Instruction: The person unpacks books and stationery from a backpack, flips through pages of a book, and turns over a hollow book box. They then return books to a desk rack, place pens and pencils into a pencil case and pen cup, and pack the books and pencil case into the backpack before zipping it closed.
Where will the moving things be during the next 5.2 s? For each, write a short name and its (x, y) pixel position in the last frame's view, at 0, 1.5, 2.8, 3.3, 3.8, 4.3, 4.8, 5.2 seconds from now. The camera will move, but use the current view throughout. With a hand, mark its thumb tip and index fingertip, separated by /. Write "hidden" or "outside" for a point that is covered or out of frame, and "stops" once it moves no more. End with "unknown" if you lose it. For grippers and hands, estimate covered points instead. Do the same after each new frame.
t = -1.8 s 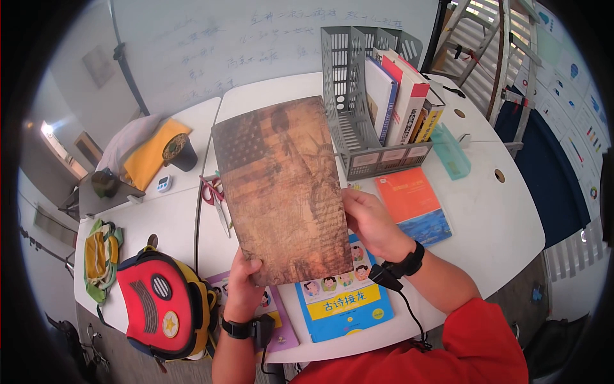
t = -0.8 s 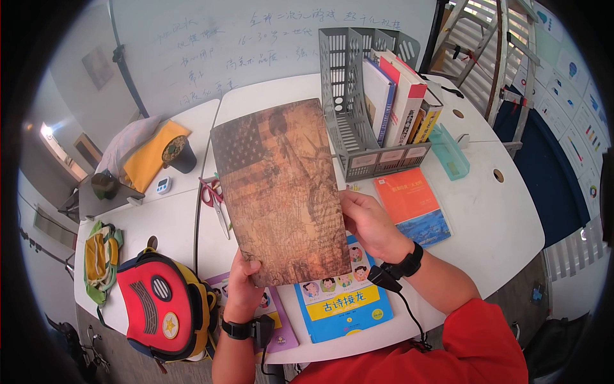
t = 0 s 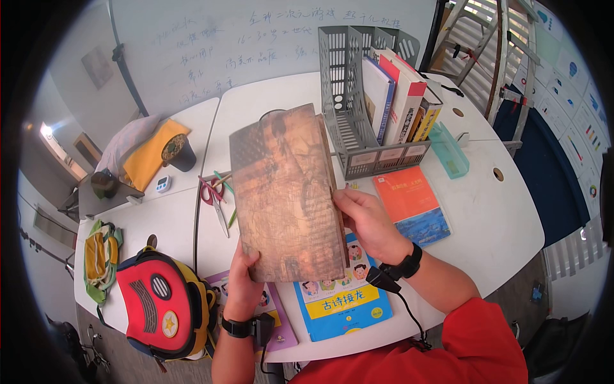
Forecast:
brown USA book box: (288, 195) (284, 195) (272, 213) (287, 186) (381, 68) (382, 80) (362, 83) (356, 100)
left hand: (253, 253)/(260, 225) (233, 242)/(256, 219) (260, 246)/(277, 237) (266, 244)/(297, 242) (284, 252)/(302, 252) (289, 257)/(305, 255) (291, 259)/(305, 256) (287, 254)/(300, 251)
right hand: (336, 194)/(321, 200) (323, 227)/(314, 187) (319, 226)/(294, 207) (328, 203)/(323, 155) (375, 104)/(423, 83) (370, 105)/(421, 99) (348, 112)/(386, 103) (348, 151)/(370, 132)

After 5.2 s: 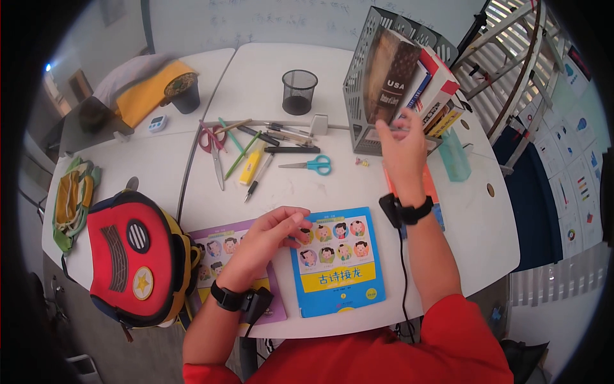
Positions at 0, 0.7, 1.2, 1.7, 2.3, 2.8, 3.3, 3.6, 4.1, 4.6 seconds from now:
purple picture book: (230, 269) (230, 269) (247, 270) (233, 281) (337, 255) (338, 262) (342, 259) (341, 266) (324, 263) (326, 261)
blue picture book: (338, 262) (338, 262) (338, 262) (338, 262) (338, 262) (338, 262) (300, 241) (307, 249) (282, 257) (277, 237)
left hand: (299, 216)/(309, 216) (311, 232)/(311, 224) (276, 329)/(253, 278) (243, 336)/(247, 313) (337, 316)/(344, 276) (328, 315)/(333, 269) (316, 272)/(298, 241) (325, 283)/(318, 250) (230, 299)/(202, 262) (104, 248)/(104, 248)
right hand: (379, 126)/(401, 114) (354, 253)/(355, 210) (360, 247)/(367, 219) (359, 241)/(365, 218) (382, 220)/(372, 208) (394, 247)/(398, 216) (390, 264)/(381, 239) (379, 257)/(374, 228) (349, 260)/(338, 241) (352, 258)/(340, 241)

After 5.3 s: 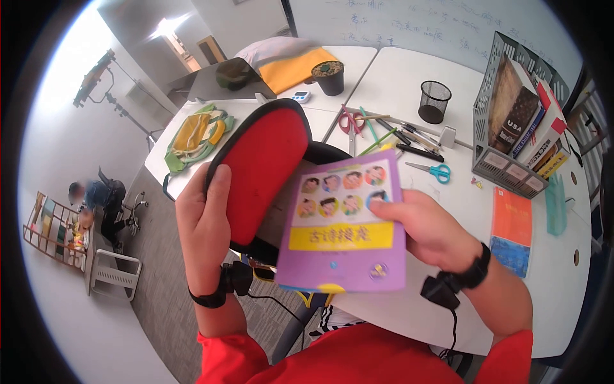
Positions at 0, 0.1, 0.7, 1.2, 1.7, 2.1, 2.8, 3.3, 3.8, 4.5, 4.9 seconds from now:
purple picture book: (343, 223) (327, 207) (304, 204) (311, 188) (311, 207) (311, 207) (311, 207) (311, 207) (311, 207) (311, 207) hidden
orange and blue book: (511, 230) (511, 230) (511, 230) (511, 230) (511, 230) (509, 235) (511, 265) (481, 240) (326, 195) hidden hidden
red and yellow backpack: (273, 197) (274, 197) (302, 201) (288, 202) (300, 201) (299, 200) (296, 201) (302, 198) (280, 201) (290, 199) (297, 197)
left hand: (223, 167)/(232, 168) (233, 174)/(239, 176) (247, 182)/(252, 170) (226, 188)/(226, 177) (237, 192)/(238, 188) (237, 193)/(240, 190) (227, 191)/(233, 183) (233, 179)/(248, 172) (264, 196)/(272, 194) (257, 197)/(270, 188) (298, 231)/(310, 209)
right hand: (373, 202)/(358, 197) (356, 186)/(342, 184) (311, 212)/(310, 205) (314, 205)/(317, 183) (517, 232)/(536, 215) (515, 241)/(524, 235) (521, 272)/(521, 257) (504, 247)/(498, 211) (327, 190)/(318, 182) (284, 205)/(289, 193) (342, 233)/(346, 226)

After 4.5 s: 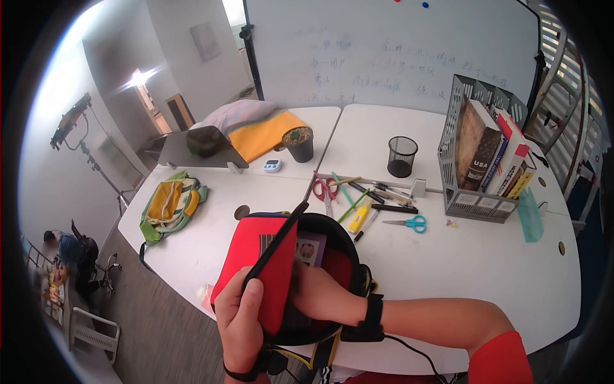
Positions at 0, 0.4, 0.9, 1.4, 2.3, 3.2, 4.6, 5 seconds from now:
red and yellow backpack: (283, 276) (289, 272) (293, 276) (258, 268) (251, 264) (231, 244) (235, 240) (235, 240)
translucent teal pencil case: (530, 214) (530, 214) (530, 214) (530, 214) (529, 233) (438, 290) (433, 292) (433, 292)
large red-handled scissors: (326, 195) (326, 195) (326, 195) (326, 195) (326, 195) (326, 195) (348, 199) (346, 185)
left hand: (260, 283)/(270, 273) (306, 311)/(310, 287) (331, 331)/(337, 300) (277, 310)/(286, 289) (269, 295)/(274, 276) (288, 285)/(280, 257) (352, 211)/(338, 195) (335, 200)/(343, 177)
right hand: (278, 282)/(280, 269) (339, 301)/(341, 294) (347, 287)/(342, 275) (321, 287)/(318, 270) (531, 259)/(531, 256) (461, 322)/(463, 308) (497, 271)/(487, 278) (495, 271)/(485, 278)

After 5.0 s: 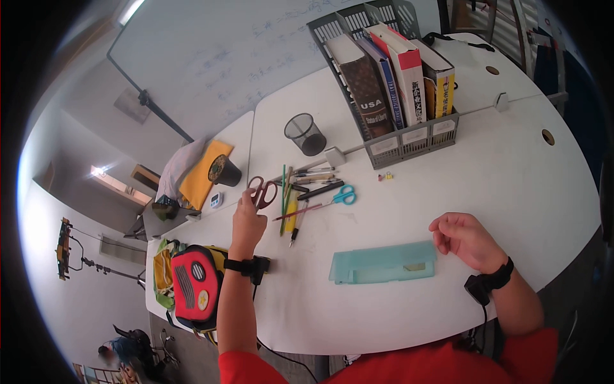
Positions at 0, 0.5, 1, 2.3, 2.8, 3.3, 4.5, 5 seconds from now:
large red-handled scissors: (259, 197) (253, 124) (274, 97) (292, 116) stops
small blue scissors: (338, 199) (338, 199) (338, 199) (338, 199) (338, 199) (337, 192) (302, 127) (302, 127)
dark red pencil: (297, 212) (297, 212) (297, 212) (314, 257) (332, 235) stops
left hand: (257, 214)/(253, 191) (260, 128)/(245, 121) (277, 100)/(266, 99) (303, 270)/(306, 261) (334, 213)/(338, 202) (335, 203)/(327, 195) (299, 172)/(298, 164) (337, 280)/(338, 253)
right hand: (443, 221)/(435, 231) (442, 224)/(435, 231) (442, 222)/(434, 229) (440, 222)/(433, 228) (441, 222)/(434, 229) (439, 225)/(433, 230) (436, 227)/(429, 233) (423, 267)/(415, 240)

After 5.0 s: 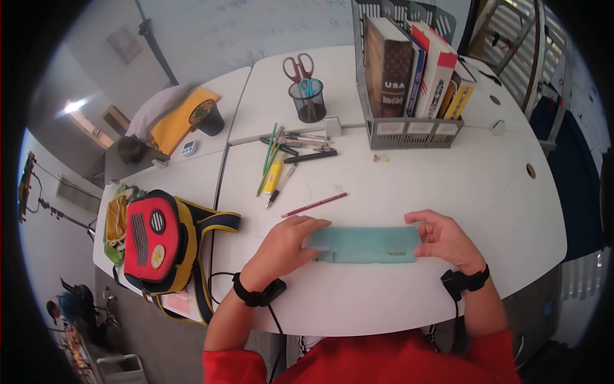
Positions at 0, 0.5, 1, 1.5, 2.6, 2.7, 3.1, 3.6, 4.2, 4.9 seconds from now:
translucent teal pencil case: (365, 244) (379, 231) (380, 233) (384, 241) (383, 238) (379, 235) (379, 227) (376, 231) stops
bunch of pens: (309, 147) (309, 147) (309, 147) (319, 147) (426, 288) (418, 256) (409, 232) (398, 236) (392, 237) (392, 237)
left hand: (320, 252)/(328, 222) (337, 227)/(329, 223) (312, 194)/(308, 181) (309, 156)/(318, 133) (403, 279)/(427, 264) (402, 260)/(415, 247) (408, 243)/(411, 217) (375, 264)/(388, 236) (325, 208)/(326, 199) (382, 159)/(379, 154)
right hand: (414, 251)/(407, 224) (421, 206)/(416, 203) (427, 206)/(421, 204) (423, 218)/(420, 210) (419, 214)/(416, 210) (420, 214)/(416, 209) (424, 213)/(419, 207) (424, 233)/(430, 235) (421, 235)/(423, 237) (419, 229)/(429, 237)

